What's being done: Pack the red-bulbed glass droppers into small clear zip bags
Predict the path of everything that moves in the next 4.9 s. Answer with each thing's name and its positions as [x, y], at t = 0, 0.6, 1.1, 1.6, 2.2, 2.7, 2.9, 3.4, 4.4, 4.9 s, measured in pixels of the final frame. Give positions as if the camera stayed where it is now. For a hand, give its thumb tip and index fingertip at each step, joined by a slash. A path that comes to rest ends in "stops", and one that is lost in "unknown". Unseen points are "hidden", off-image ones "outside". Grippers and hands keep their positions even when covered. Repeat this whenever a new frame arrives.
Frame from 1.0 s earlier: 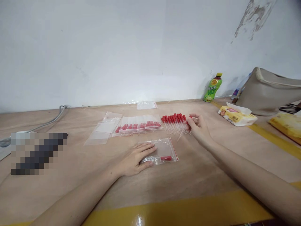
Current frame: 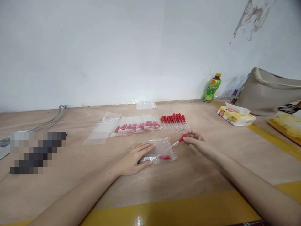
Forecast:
red-bulbed glass dropper: [179, 141] [183, 139] [166, 151] [158, 154] stops
red-bulbed glass dropper: hidden hidden hidden hidden [180, 119] [181, 132] [179, 136] [163, 148] [158, 151] [158, 151]
red-bulbed glass dropper: hidden hidden hidden hidden hidden hidden hidden hidden [182, 120] [179, 133]
right hand: [184, 138]/[185, 136] [190, 133]/[192, 131] [172, 152]/[173, 149] [172, 143]/[170, 144] [173, 113]/[174, 114] [188, 118]/[187, 123] [184, 127]/[185, 131] [170, 146]/[169, 147] [176, 114]/[176, 114] [184, 121]/[186, 121]

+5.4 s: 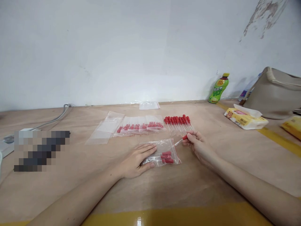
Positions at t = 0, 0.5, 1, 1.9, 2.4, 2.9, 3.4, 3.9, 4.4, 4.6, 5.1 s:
small clear zip bag: [163, 153] [162, 152] [163, 152] [163, 152] [162, 152] [161, 152] [161, 152] [164, 147] [145, 129] [139, 124] [140, 123]
small clear zip bag: [100, 132] [100, 132] [100, 132] [100, 132] [100, 132] [100, 132] [100, 132] [100, 132] [102, 127] [103, 126] [113, 121]
red-bulbed glass dropper: [182, 140] [165, 149] [160, 150] [160, 150] hidden hidden hidden hidden hidden hidden hidden
red-bulbed glass dropper: hidden hidden [191, 124] [181, 135] [166, 146] [161, 146] [160, 147] hidden hidden hidden hidden
right hand: [187, 133]/[188, 134] [172, 148]/[171, 148] [187, 119]/[187, 118] [186, 126]/[190, 127] [173, 145]/[173, 143] [170, 143]/[167, 143] [170, 145]/[167, 147] [171, 143]/[169, 144] unknown

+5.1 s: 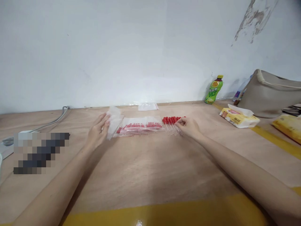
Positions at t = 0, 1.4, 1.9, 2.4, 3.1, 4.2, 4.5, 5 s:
small clear zip bag: [113, 122] [159, 153] [160, 152] [157, 154] [159, 152] stops
red-bulbed glass dropper: [181, 124] [170, 142] [166, 150] [160, 157] stops
red-bulbed glass dropper: hidden hidden hidden hidden hidden hidden [189, 127] [170, 146]
left hand: [109, 123]/[110, 117] [153, 161]/[156, 142] [153, 159]/[156, 142] [151, 166]/[157, 150] [151, 166]/[149, 159] [150, 166]/[159, 158] [151, 166]/[159, 158] [152, 169]/[158, 147]
right hand: [175, 124]/[176, 126] [177, 136]/[177, 136] [171, 151]/[172, 148] [168, 155]/[171, 160] [171, 143]/[173, 144] unknown

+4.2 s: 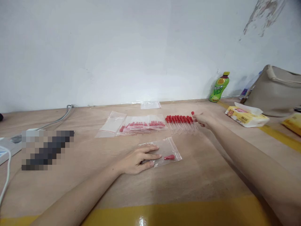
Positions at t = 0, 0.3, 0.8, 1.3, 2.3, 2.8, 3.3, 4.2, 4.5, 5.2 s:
red-bulbed glass dropper: hidden [193, 125] [174, 145] [165, 154] [166, 155] [166, 155] [166, 155] hidden hidden hidden
red-bulbed glass dropper: hidden hidden [206, 126] [206, 126] [201, 126] [172, 144] [165, 152] [164, 154] stops
red-bulbed glass dropper: hidden hidden hidden hidden hidden hidden hidden [191, 124] [191, 123] [189, 132]
left hand: [153, 164]/[162, 157] [154, 165]/[162, 157] [155, 168]/[161, 146] [155, 167]/[161, 146] [155, 166]/[162, 153] [155, 166]/[160, 145] [155, 167]/[161, 145] [154, 166]/[166, 154] [156, 165]/[163, 149] [157, 163]/[163, 152]

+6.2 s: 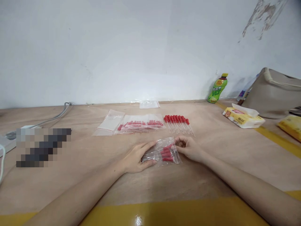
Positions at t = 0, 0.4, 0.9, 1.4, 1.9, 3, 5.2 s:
red-bulbed glass dropper: [190, 127] [190, 127] [190, 125] [188, 130] [182, 137] [168, 144] hidden
left hand: [155, 162]/[158, 142] [155, 163]/[159, 144] [154, 163]/[158, 144] [154, 163]/[158, 144] [154, 162]/[158, 142] [155, 162]/[158, 142] [108, 128]/[105, 131]
right hand: [172, 147]/[173, 146] [180, 134]/[178, 134] [190, 125]/[191, 121] [187, 126]/[193, 116] [183, 134]/[184, 131] [174, 146]/[173, 143] unknown

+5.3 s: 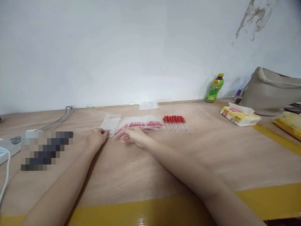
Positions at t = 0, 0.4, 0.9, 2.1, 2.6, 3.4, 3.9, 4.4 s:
small clear zip bag: [110, 124] [109, 125] [140, 141] [159, 152] [160, 151] [161, 151] stops
red-bulbed glass dropper: [185, 124] [185, 124] [185, 124] hidden [177, 138] [164, 150] [161, 156] [161, 157]
left hand: [108, 130]/[105, 133] [106, 129]/[103, 133] [146, 138]/[139, 148] [156, 162]/[159, 149] [157, 161]/[159, 147] [153, 159]/[158, 146] [153, 163]/[156, 151] [152, 160]/[148, 158]
right hand: [121, 128]/[123, 135] [165, 150]/[163, 148] [186, 126]/[185, 126] unknown

